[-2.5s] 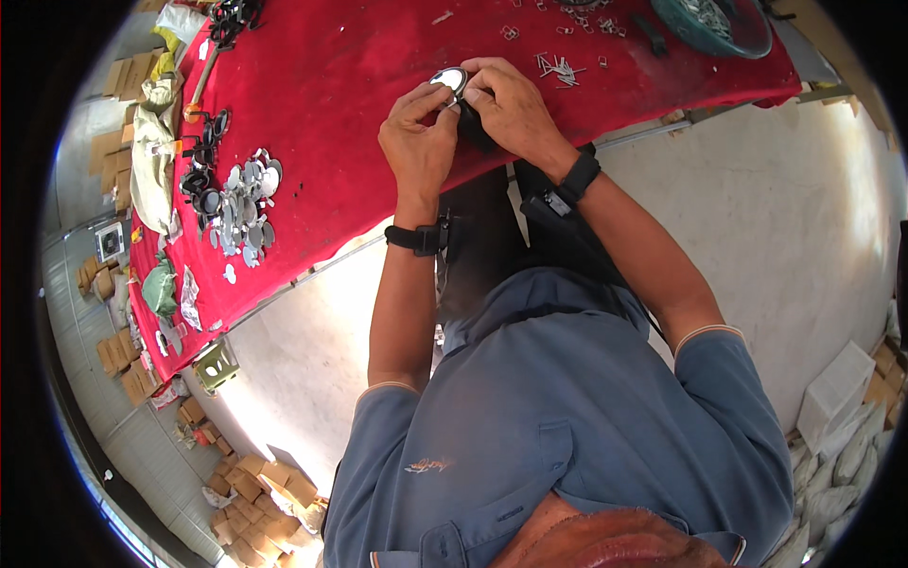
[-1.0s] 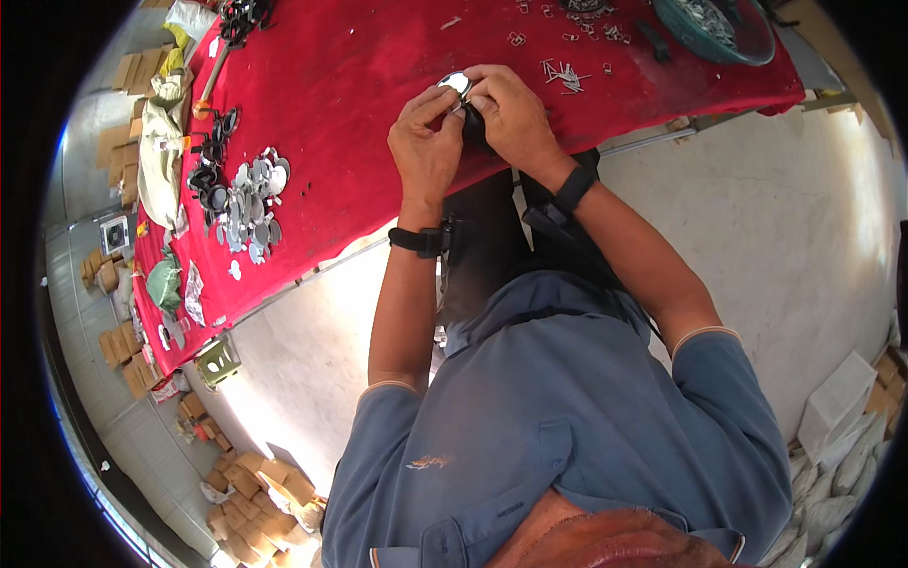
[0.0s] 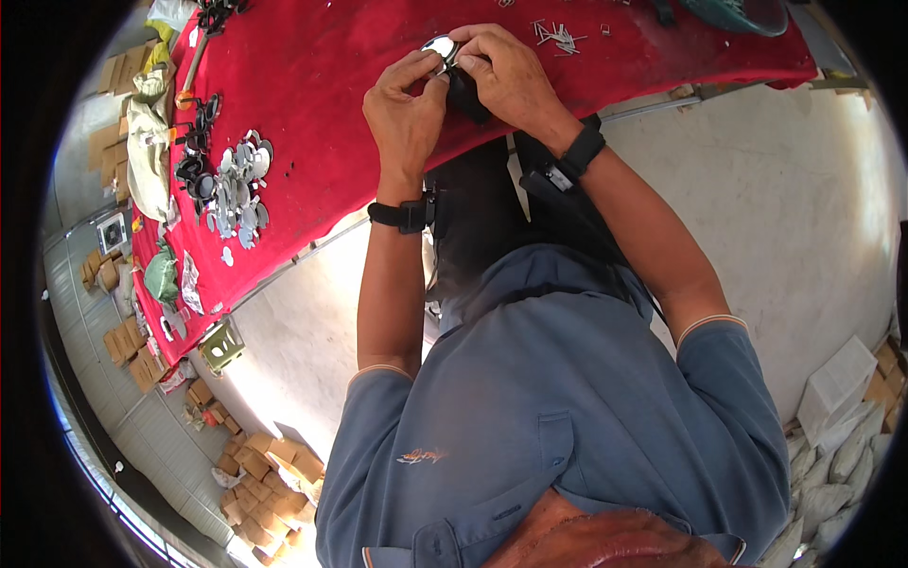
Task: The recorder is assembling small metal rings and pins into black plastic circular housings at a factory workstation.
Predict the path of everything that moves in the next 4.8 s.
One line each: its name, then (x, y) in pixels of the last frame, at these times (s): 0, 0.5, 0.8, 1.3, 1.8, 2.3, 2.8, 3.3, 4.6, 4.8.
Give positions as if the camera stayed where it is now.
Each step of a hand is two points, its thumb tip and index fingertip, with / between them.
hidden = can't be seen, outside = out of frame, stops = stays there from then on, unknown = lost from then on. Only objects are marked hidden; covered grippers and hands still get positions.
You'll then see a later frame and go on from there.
black ring housing with handle and metal lid: (441, 53) (444, 52) (444, 53) (443, 49) (445, 50) (445, 51) (449, 53) (467, 54) stops
left hand: (438, 75)/(433, 55) (441, 75)/(437, 54) (441, 76)/(438, 54) (442, 74)/(437, 51) (447, 76)/(441, 54) (446, 76)/(442, 53) (466, 86)/(443, 51) (501, 84)/(461, 42) (484, 85)/(462, 51) (483, 85)/(461, 53)
right hand: (463, 58)/(465, 57) (464, 56)/(466, 58) (466, 58)/(468, 60) (464, 62)/(460, 60) (475, 83)/(455, 62) (477, 79)/(458, 57) (597, 17)/outside (669, 6)/outside (461, 83)/(486, 74) (477, 83)/(505, 88)

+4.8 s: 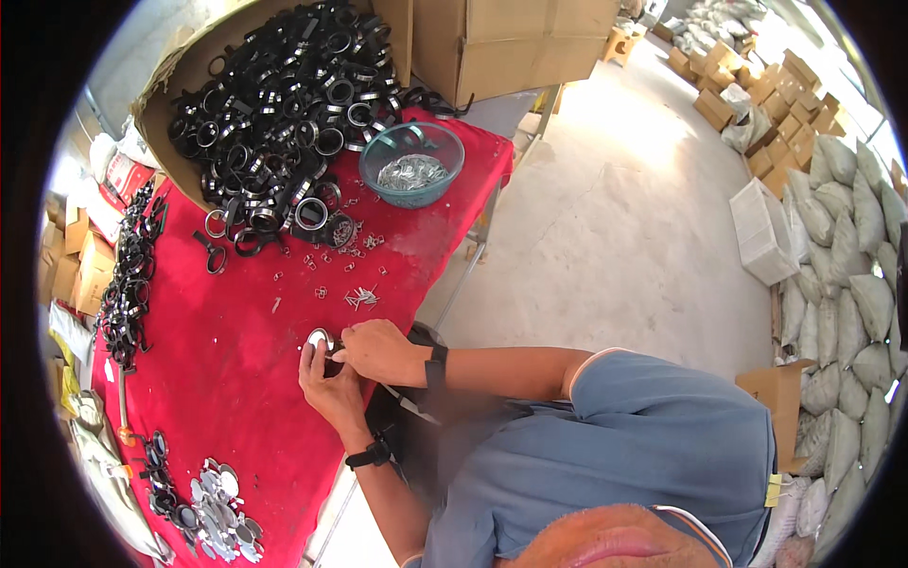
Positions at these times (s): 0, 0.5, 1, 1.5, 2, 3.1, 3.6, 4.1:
black ring housing with handle and metal lid: (322, 345) (316, 331) (304, 372) (329, 338) (322, 354) (322, 350) (321, 358) (319, 336)
small black rectangular tool: hidden hidden (384, 330) (354, 331) hidden (345, 275) stops
left hand: (345, 355)/(318, 342) (333, 374)/(305, 324) (319, 451)/(286, 362) (354, 350)/(325, 335) (347, 362)/(319, 348) (344, 356)/(319, 346) (351, 362)/(318, 351) (347, 344)/(310, 329)
right hand: (340, 356)/(358, 349) (387, 303)/(389, 315) (382, 325)/(382, 335) (349, 359)/(359, 325) (331, 368)/(339, 353) (623, 336)/(421, 69) unknown

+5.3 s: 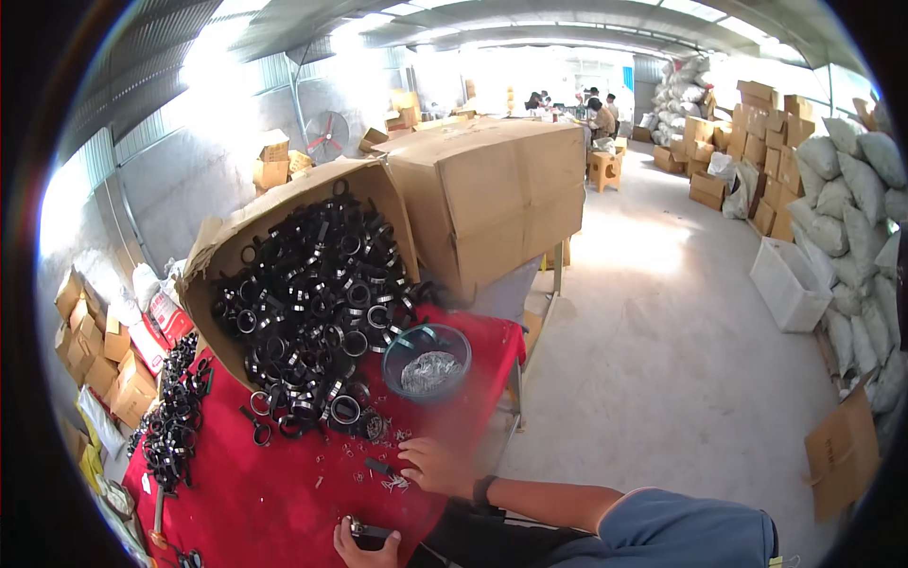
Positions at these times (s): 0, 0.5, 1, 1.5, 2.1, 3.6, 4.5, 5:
black ring housing with handle and metal lid: (359, 531) (298, 551) outside hidden hidden hidden hidden hidden
black ring housing with handle and steel band: (373, 426) (373, 426) (373, 426) (373, 426) (373, 426) (343, 534) (332, 519) (337, 514)
left hand: (398, 537)/(348, 520) outside/(294, 545) outside unknown
right hand: (405, 470)/(404, 455) (419, 462)/(412, 452) (427, 451)/(420, 442) (426, 452)/(420, 443) (411, 469)/(408, 460) (326, 528)/(325, 528) (356, 547)/(332, 526) (369, 546)/(341, 519)

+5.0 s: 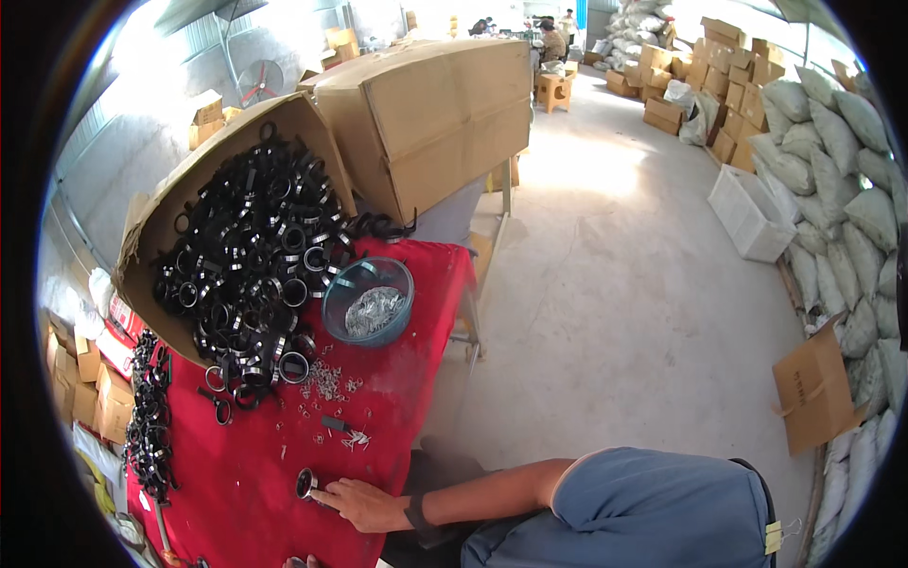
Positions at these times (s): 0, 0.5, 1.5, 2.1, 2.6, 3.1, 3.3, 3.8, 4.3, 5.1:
black ring housing with handle and steel band: (306, 484) (308, 485) (309, 485) (306, 488) (313, 510) stops
round silver metal lid: hidden outside (324, 475) (350, 470) (300, 491) hidden hidden hidden hidden hidden
left hand: (310, 559)/(303, 563) outside (303, 504)/(303, 499) (318, 506)/(302, 488) (318, 514)/(302, 504) stops
right hand: (345, 512)/(312, 488) (361, 507)/(334, 481) (342, 483)/(336, 475) (363, 474)/(363, 468) (310, 483)/(311, 479) (319, 509)/(324, 506) stops

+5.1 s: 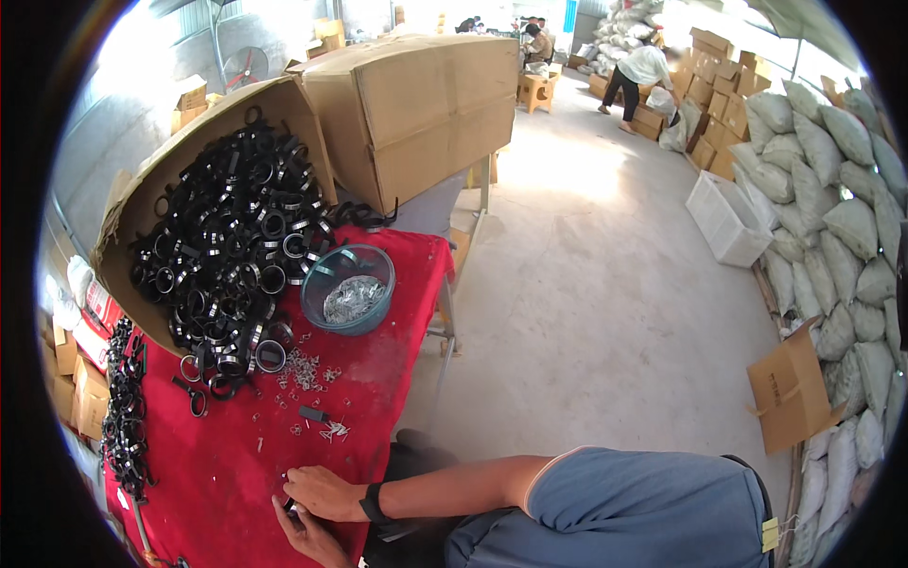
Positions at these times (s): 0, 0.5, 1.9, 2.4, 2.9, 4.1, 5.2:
round silver metal lid: hidden hidden hidden hidden (307, 494) (286, 495) (292, 494)
left hand: (296, 508)/(276, 497) (297, 506)/(275, 497) (297, 508)/(274, 498) (301, 502)/(284, 493) (327, 515)/(286, 503) (322, 517)/(279, 504) (332, 512)/(297, 502)
right hand: (298, 503)/(299, 496) (301, 504)/(299, 497) (299, 503)/(301, 498) (306, 500)/(300, 492) (308, 486)/(299, 486) (288, 487)/(290, 476) (366, 388)/(357, 378)

